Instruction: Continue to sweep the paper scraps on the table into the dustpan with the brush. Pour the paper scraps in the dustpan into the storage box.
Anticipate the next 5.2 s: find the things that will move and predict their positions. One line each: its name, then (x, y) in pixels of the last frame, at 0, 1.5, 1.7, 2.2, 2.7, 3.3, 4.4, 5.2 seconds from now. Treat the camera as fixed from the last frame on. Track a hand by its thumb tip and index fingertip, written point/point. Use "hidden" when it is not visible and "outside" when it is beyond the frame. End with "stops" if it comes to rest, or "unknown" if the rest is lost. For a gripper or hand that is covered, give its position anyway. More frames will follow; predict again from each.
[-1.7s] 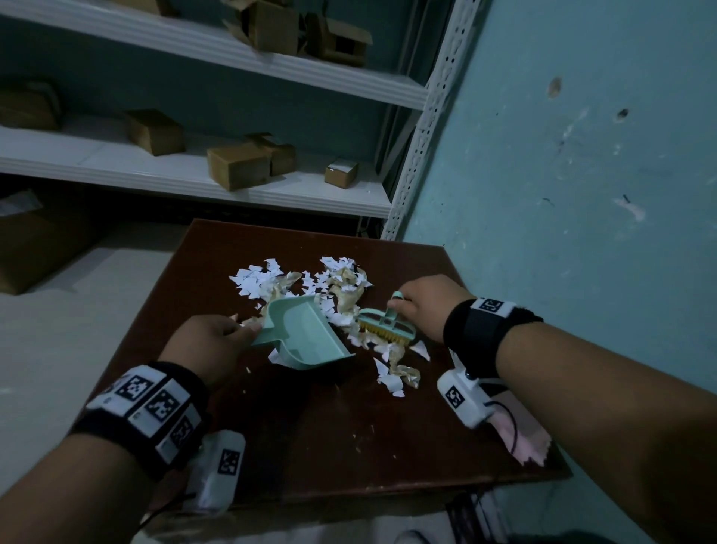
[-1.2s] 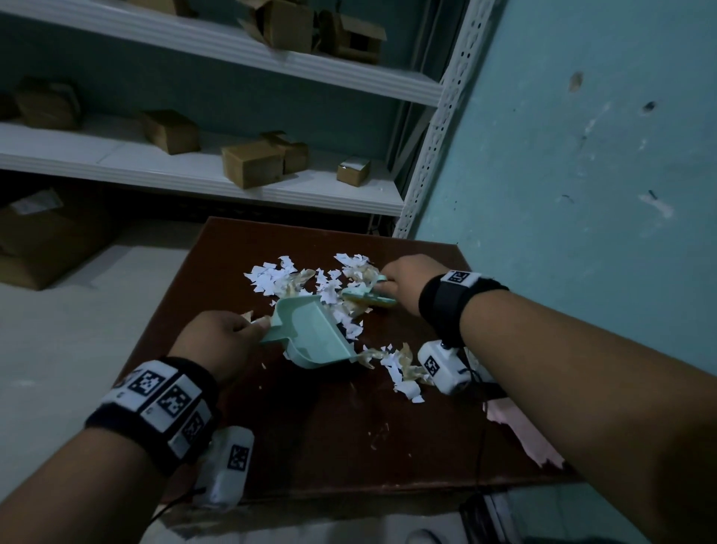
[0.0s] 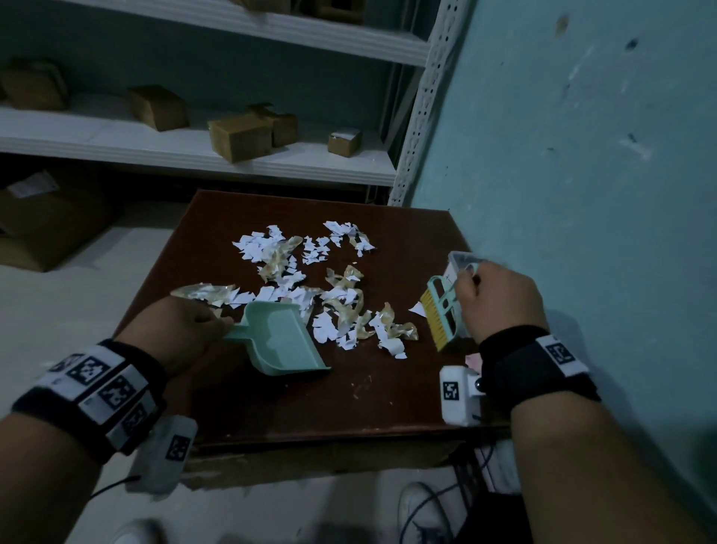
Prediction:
mint green dustpan: (278, 338) (301, 316) (306, 315) (319, 306) (379, 280) (472, 274) (461, 252) (448, 260)
green hand brush with yellow bristles: (444, 308) (392, 263) (368, 271) (363, 273) (496, 228) (514, 244) (533, 251) (537, 242)
white and tan paper scraps: (316, 287) (325, 285) (326, 289) (324, 287) (372, 274) (489, 287) (286, 260) (286, 260)
left hand: (234, 319)/(216, 349) (258, 304)/(246, 336) (265, 303)/(257, 333) (273, 296)/(266, 327) (331, 269)/(327, 297) (448, 242)/(429, 262) (440, 218)/(419, 237) (420, 229)/(402, 253)
right hand: (468, 265)/(474, 293) (403, 260)/(405, 272) (381, 259)/(387, 283) (386, 244)/(393, 274) (562, 210)/(535, 240) (580, 224)/(555, 250) (588, 230)/(572, 260) (595, 224)/(572, 251)

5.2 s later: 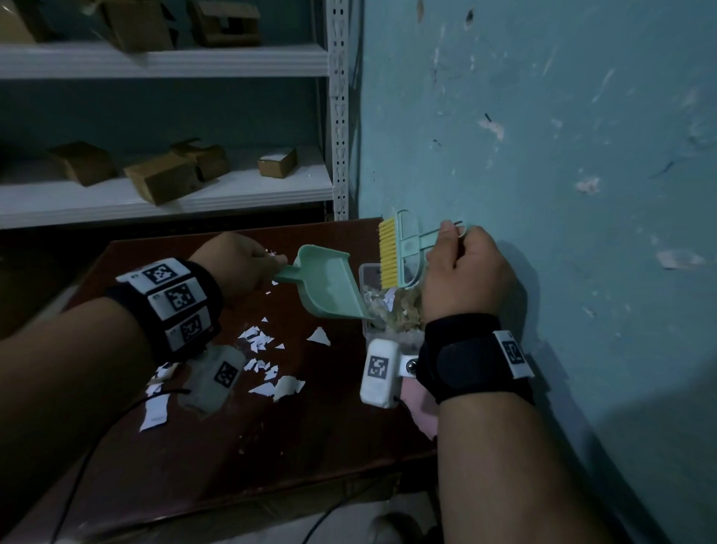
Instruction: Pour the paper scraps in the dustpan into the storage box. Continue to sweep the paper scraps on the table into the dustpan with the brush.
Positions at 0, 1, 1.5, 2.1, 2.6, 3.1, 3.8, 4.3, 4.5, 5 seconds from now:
mint green dustpan: (326, 282) (70, 326) outside outside (43, 327) (66, 308) (104, 326) (165, 371) (169, 375) (166, 402)
green hand brush with yellow bristles: (404, 249) (189, 308) (61, 362) (118, 358) (214, 350) (105, 409) (243, 359) (265, 340) (297, 324) (318, 334)
left hand: (287, 255)/(271, 284) outside outside outside outside outside/(18, 355) (34, 338)/(46, 363) (102, 366)/(92, 401) (110, 366)/(98, 398) (109, 386)/(90, 414)
right hand: (455, 220)/(446, 253) (231, 256)/(227, 294) (123, 316)/(114, 340) (164, 322)/(173, 349) (259, 312)/(266, 341) (160, 356)/(163, 387) (285, 314)/(288, 343) (301, 298)/(313, 331) (321, 281)/(332, 310) (321, 285)/(332, 302)

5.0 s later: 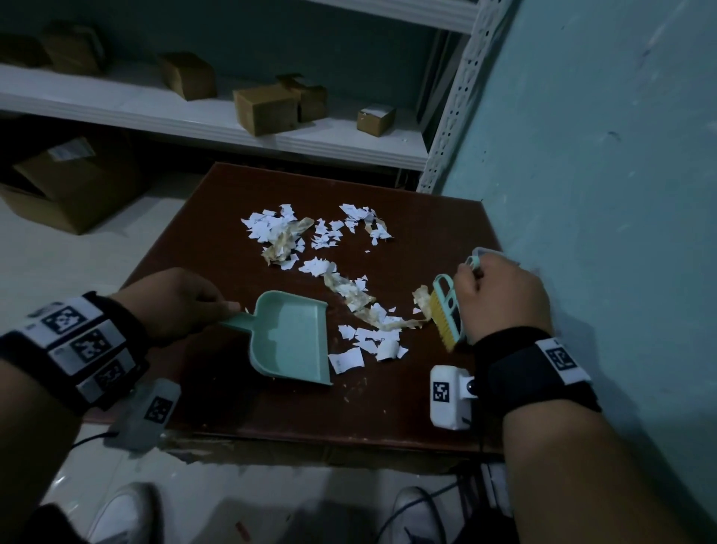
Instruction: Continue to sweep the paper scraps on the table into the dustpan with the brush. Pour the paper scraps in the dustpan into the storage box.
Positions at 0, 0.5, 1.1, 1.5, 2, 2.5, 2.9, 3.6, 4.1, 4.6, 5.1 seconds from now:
mint green dustpan: (287, 334) (316, 329) (282, 315) (300, 320) (277, 312) (279, 312) (272, 315) (273, 311) (356, 293) (483, 266) (481, 263)
green hand brush with yellow bristles: (447, 308) (363, 317) (431, 291) (343, 311) (386, 268) (307, 291) (361, 260) (298, 279) (467, 247) (544, 247) (542, 275)
white and tan paper scraps: (330, 269) (320, 321) (305, 279) (310, 318) (293, 249) (290, 312) (290, 314) (289, 312) (353, 293) (455, 272) (305, 237)
left hand: (241, 305)/(223, 327) (273, 314)/(252, 339) (233, 294)/(210, 323) (254, 305)/(232, 335) (227, 292)/(208, 324) (230, 298)/(210, 329) (221, 298)/(200, 329) (221, 295)/(204, 325) (296, 283)/(280, 315) (448, 230)/(432, 255) (462, 223)/(440, 239)
right hand: (465, 260)/(467, 280) (394, 264)/(396, 292) (443, 254)/(449, 275) (354, 260)/(369, 290) (400, 238)/(406, 263) (318, 259)/(338, 286) (372, 233)/(381, 259) (326, 241)/(336, 271) (546, 208)/(518, 246) (641, 220)/(605, 252) (607, 238)/(600, 270)

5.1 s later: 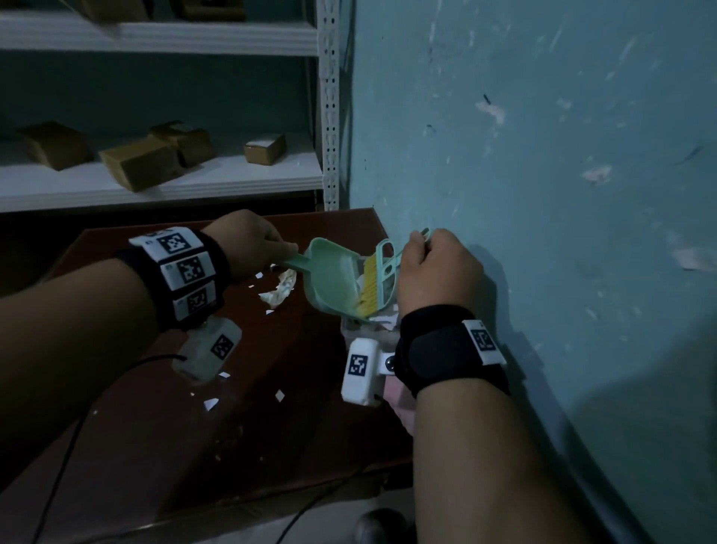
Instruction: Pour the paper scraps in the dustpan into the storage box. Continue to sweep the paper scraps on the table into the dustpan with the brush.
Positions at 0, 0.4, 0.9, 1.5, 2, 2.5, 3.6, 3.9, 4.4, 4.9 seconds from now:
mint green dustpan: (333, 277) (304, 263) (238, 281) (121, 339) (29, 337) (27, 327) outside outside outside outside
green hand brush with yellow bristles: (380, 277) (385, 262) (336, 264) (229, 293) (173, 280) (245, 236) (165, 247) (110, 261) (72, 344) (159, 261)
white and tan paper scraps: (276, 292) (276, 292) (276, 292) (276, 292) (276, 292) (276, 292) (276, 292) (124, 347) (97, 376) (124, 379)
left hand: (300, 242)/(284, 263) (257, 233)/(243, 258) (170, 270)/(156, 308) (35, 345)/(36, 383) outside outside outside outside outside outside
right hand: (425, 228)/(427, 260) (432, 216)/(433, 250) (390, 221)/(382, 253) (264, 248)/(268, 275) (189, 242)/(206, 270) (235, 204)/(254, 213) (165, 228)/(184, 234) (120, 252)/(136, 254) (97, 328)/(96, 329) (163, 256)/(182, 256)

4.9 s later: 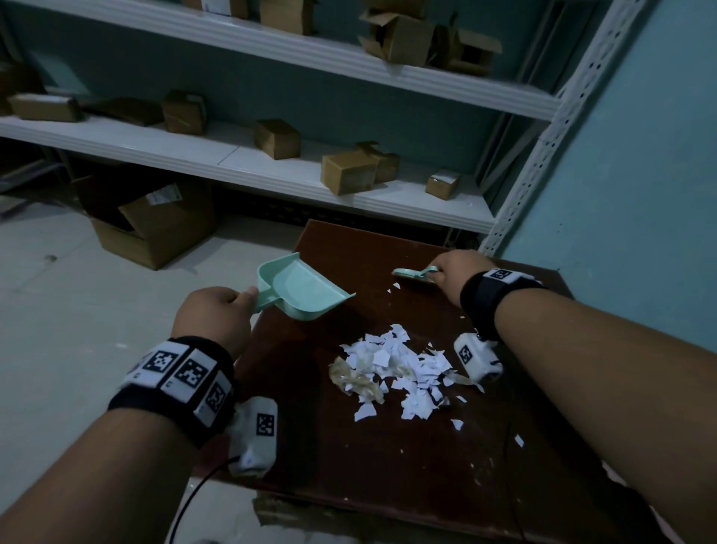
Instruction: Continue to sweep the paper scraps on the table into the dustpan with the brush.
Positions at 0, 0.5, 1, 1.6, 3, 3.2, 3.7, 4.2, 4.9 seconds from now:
mint green dustpan: (298, 287) (310, 293) (330, 298) (331, 301) (298, 373) (316, 374) (355, 365) (341, 370) (423, 354)
green hand brush with yellow bristles: (414, 275) (425, 303) (491, 287) (506, 307) (437, 370) (435, 370) (415, 353) (482, 368) (519, 342)
white and tan paper scraps: (390, 371) (390, 371) (390, 371) (390, 371) (383, 386) (385, 385) (371, 371) (375, 375) (421, 343)
left hand: (255, 282)/(255, 322) (266, 287)/(266, 323) (287, 289)/(286, 323) (287, 290)/(284, 326) (256, 346)/(239, 373) (274, 349)/(259, 375) (311, 342)/(300, 368) (299, 347)/(287, 368) (369, 335)/(366, 360)
right hand: (426, 273)/(431, 275) (445, 289)/(450, 299) (500, 279)/(512, 288) (519, 284)/(535, 302) (466, 317)/(468, 345) (450, 311)/(461, 338) (432, 299)/(442, 326) (488, 314)/(504, 339) (569, 293)/(557, 322)

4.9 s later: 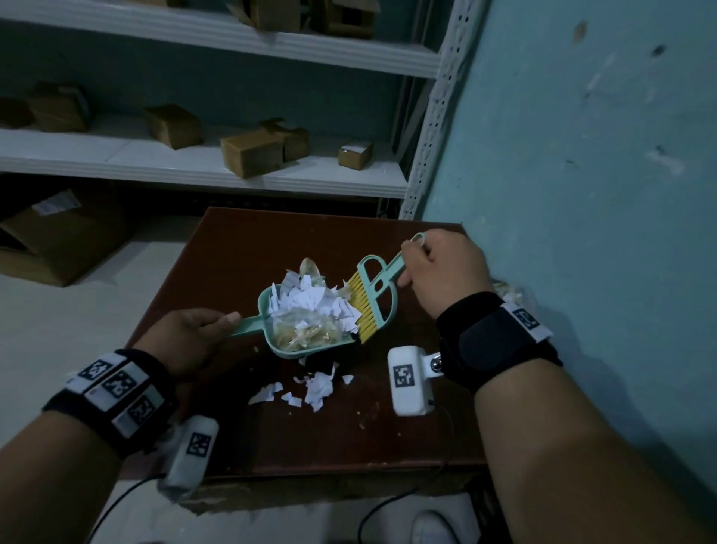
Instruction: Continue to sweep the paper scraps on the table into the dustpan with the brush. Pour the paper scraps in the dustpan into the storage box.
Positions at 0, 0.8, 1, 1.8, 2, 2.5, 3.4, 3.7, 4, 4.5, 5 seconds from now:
mint green dustpan: (300, 320) (467, 295) (472, 298) (457, 285) (456, 279) (453, 282) (471, 286) (447, 273) (362, 284) (244, 300) (218, 279)
green hand brush with yellow bristles: (374, 292) (544, 267) (524, 259) (522, 298) (539, 277) (498, 308) (547, 268) (535, 271) (468, 275) (354, 318) (256, 395)
white and tan paper scraps: (310, 311) (466, 289) (477, 297) (508, 298) (487, 309) stops
left hand: (240, 310)/(241, 335) (426, 263)/(415, 282) (444, 259)/(425, 276) (438, 244)/(421, 257) (436, 235)/(417, 249) (432, 240)/(414, 253) (442, 248)/(424, 268) (403, 240)/(388, 267) (309, 266)/(302, 295) (177, 303)/(183, 330) (152, 283)/(163, 309)
right hand: (409, 239)/(406, 268) (621, 228)/(620, 260) (598, 226)/(595, 260) (568, 259)/(570, 285) (594, 239)/(597, 270) (527, 267)/(525, 284) (614, 228)/(610, 261) (594, 228)/(595, 263) (523, 231)/(528, 266) (391, 259)/(393, 290) (285, 322)/(292, 350)

